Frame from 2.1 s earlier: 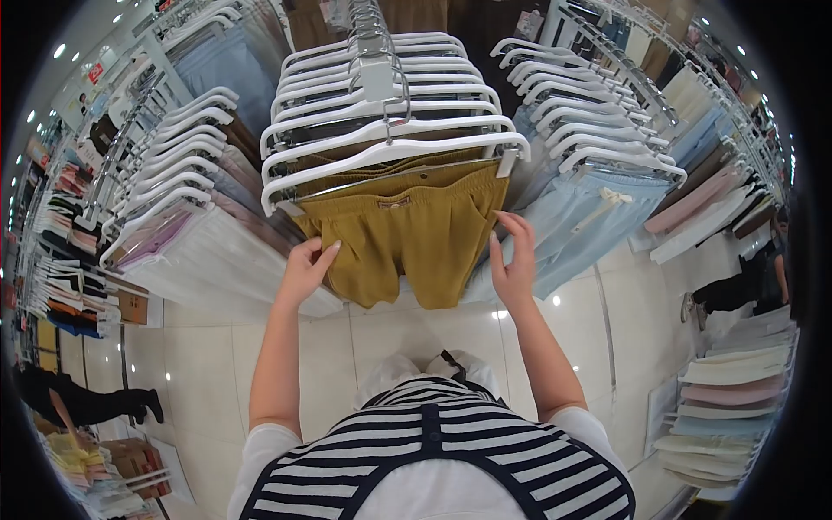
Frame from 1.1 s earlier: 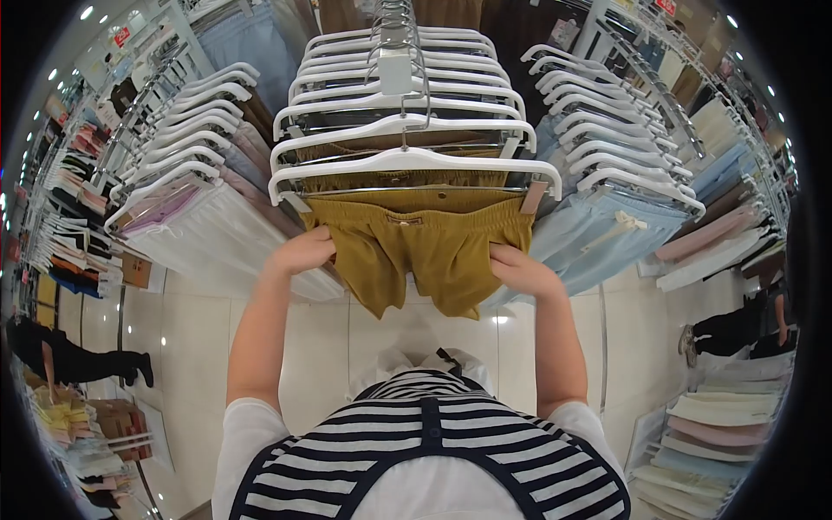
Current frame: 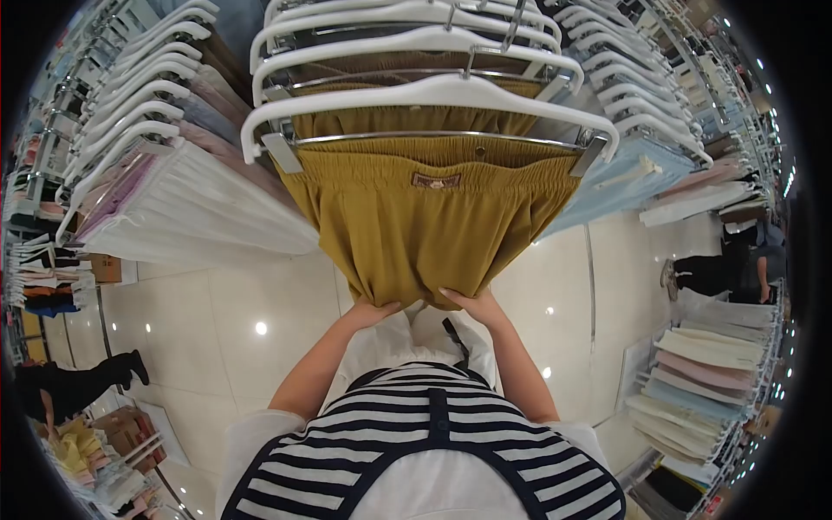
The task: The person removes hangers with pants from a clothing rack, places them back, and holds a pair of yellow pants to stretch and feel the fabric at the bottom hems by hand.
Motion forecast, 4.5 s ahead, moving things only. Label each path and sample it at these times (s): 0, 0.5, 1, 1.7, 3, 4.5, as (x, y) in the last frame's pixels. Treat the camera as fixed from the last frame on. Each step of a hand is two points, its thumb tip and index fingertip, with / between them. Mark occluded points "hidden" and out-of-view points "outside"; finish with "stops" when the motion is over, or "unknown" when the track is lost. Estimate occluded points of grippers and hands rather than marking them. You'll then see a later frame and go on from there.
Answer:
mustard yellow pants: (422, 227) (423, 232) (437, 258) (404, 296) (455, 344) (427, 293)
left hand: (398, 306)/(393, 293) (367, 335)/(366, 332) (410, 401)/(409, 399) (407, 442)/(409, 447) (462, 441)/(478, 421) (406, 383)/(414, 367)
right hand: (445, 292)/(449, 274) (468, 319)/(464, 319) (493, 370)/(489, 376) (406, 436)/(403, 431) (462, 469)/(453, 446) (444, 385)/(440, 364)

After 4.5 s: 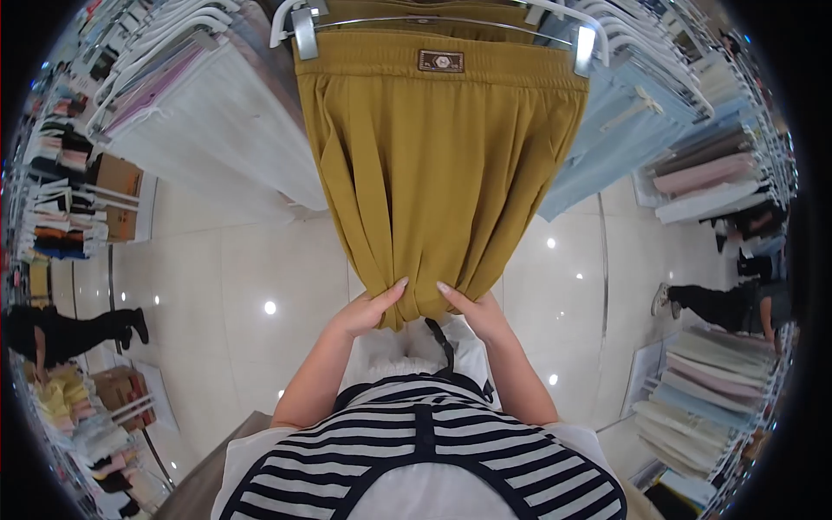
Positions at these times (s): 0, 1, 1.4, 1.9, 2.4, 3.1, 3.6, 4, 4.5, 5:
mustard yellow pants: (429, 182) (431, 180) (429, 175) (433, 174) (435, 166) (432, 159) (427, 153) (432, 151) (429, 146) (440, 139)
left hand: (401, 285)/(412, 280) (406, 284)/(410, 274) (402, 288)/(407, 273) (452, 305)/(453, 310) (437, 306)/(454, 299) (401, 264)/(431, 283) (401, 250)/(431, 258) (420, 259)/(432, 256) (418, 259)/(420, 255) (440, 263)/(441, 256)
right hand: (443, 289)/(440, 273) (464, 275)/(459, 263) (468, 268)/(459, 262) (445, 291)/(438, 292) (446, 293)/(438, 288) (452, 263)/(446, 271) (446, 267)/(430, 269) (454, 268)/(441, 264) (456, 301)/(468, 291) (474, 265)/(461, 259)

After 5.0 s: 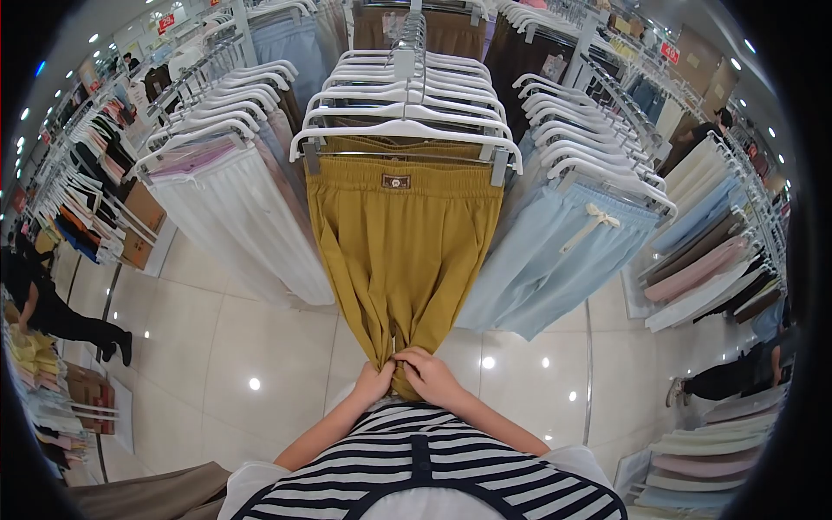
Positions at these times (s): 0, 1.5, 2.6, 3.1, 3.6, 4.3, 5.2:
left hand: (389, 363)/(393, 358) (390, 348)/(388, 332) (393, 352)/(387, 333) (388, 343)/(383, 333) (371, 336)/(373, 336) (372, 336)/(378, 337) (359, 336)/(366, 333)
right hand: (408, 366)/(400, 359) (376, 328)/(367, 333) (377, 356)/(374, 365) (386, 319)/(385, 312) (388, 343)/(386, 334) (383, 344)/(388, 328) (416, 317)/(445, 310)

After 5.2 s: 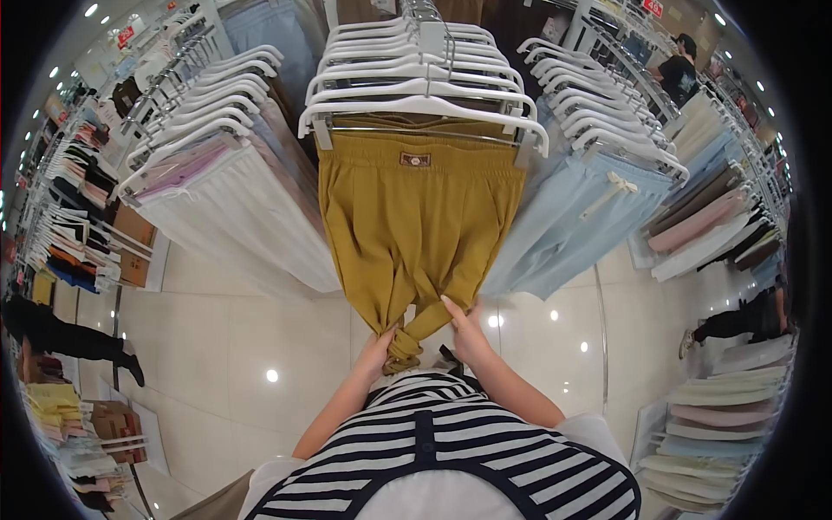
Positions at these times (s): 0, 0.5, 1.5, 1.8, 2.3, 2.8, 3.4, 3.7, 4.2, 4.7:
mustard yellow pants: (413, 244) (416, 244) (425, 250) (424, 262) (426, 271) (434, 285) (432, 302) (442, 324) (444, 367) (434, 358)
left hand: (395, 329)/(399, 323) (406, 332)/(410, 326) (422, 358)/(426, 352) (395, 373)/(400, 372) (376, 416)/(378, 417) (368, 449)/(368, 449) (362, 458)/(363, 460) (385, 472)/(388, 476) (431, 490)/(434, 481) (436, 490)/(435, 489)
right hand: (453, 301)/(477, 289) (414, 342)/(411, 331) (446, 339)/(436, 331) (459, 346)/(452, 344) (465, 382)/(455, 386) (457, 418)/(451, 419) (458, 460)/(452, 464) (471, 466)/(462, 472) (461, 479)/(450, 490) (446, 489)/(440, 483)

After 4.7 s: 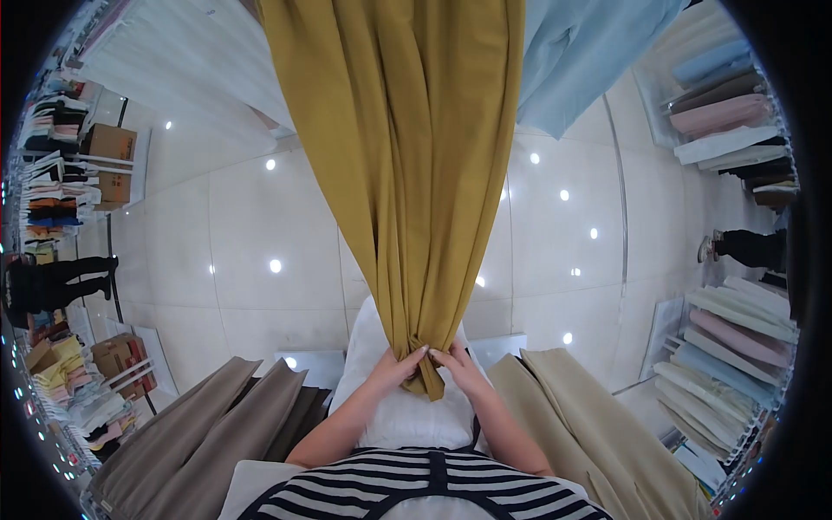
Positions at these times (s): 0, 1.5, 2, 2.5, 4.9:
mustard yellow pants: (410, 143) (345, 41) (331, 19) (371, 6) outside
left hand: (424, 351)/(424, 350) (340, 321)/(356, 294) (311, 200)/(356, 204) (380, 188)/(405, 199) unknown
right hand: (438, 348)/(431, 341) (312, 270)/(313, 254) (286, 302)/(296, 276) (377, 139)/(373, 153) (434, 62)/(420, 58)

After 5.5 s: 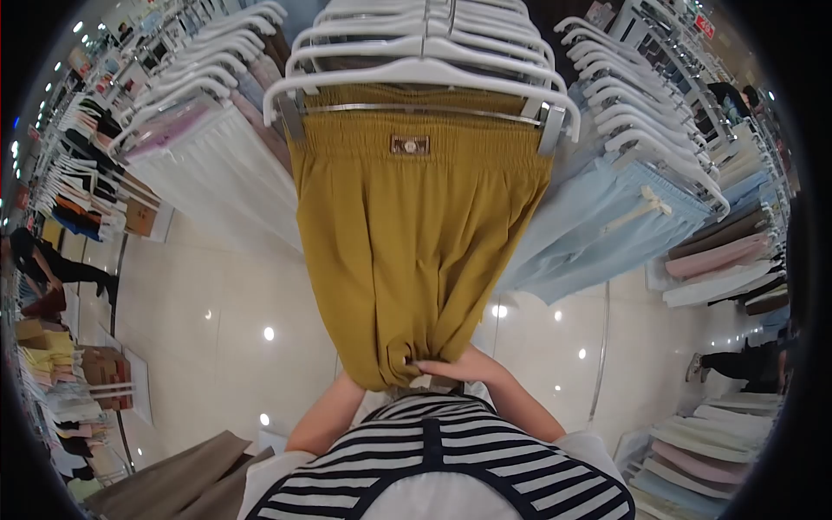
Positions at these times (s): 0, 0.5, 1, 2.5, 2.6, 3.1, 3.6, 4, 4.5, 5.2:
mustard yellow pants: (406, 247) (409, 249) (411, 247) (421, 227) (420, 230) (420, 216) (416, 219) (419, 227) stops
right hand: (423, 370)/(415, 347) (452, 346)/(464, 330) (411, 396)/(403, 371) (414, 366)/(413, 340) (415, 361)/(410, 337) (425, 350)/(417, 324) (418, 353)/(407, 335) (412, 374)/(402, 351) (415, 368)/(414, 324) (416, 358)/(421, 333)

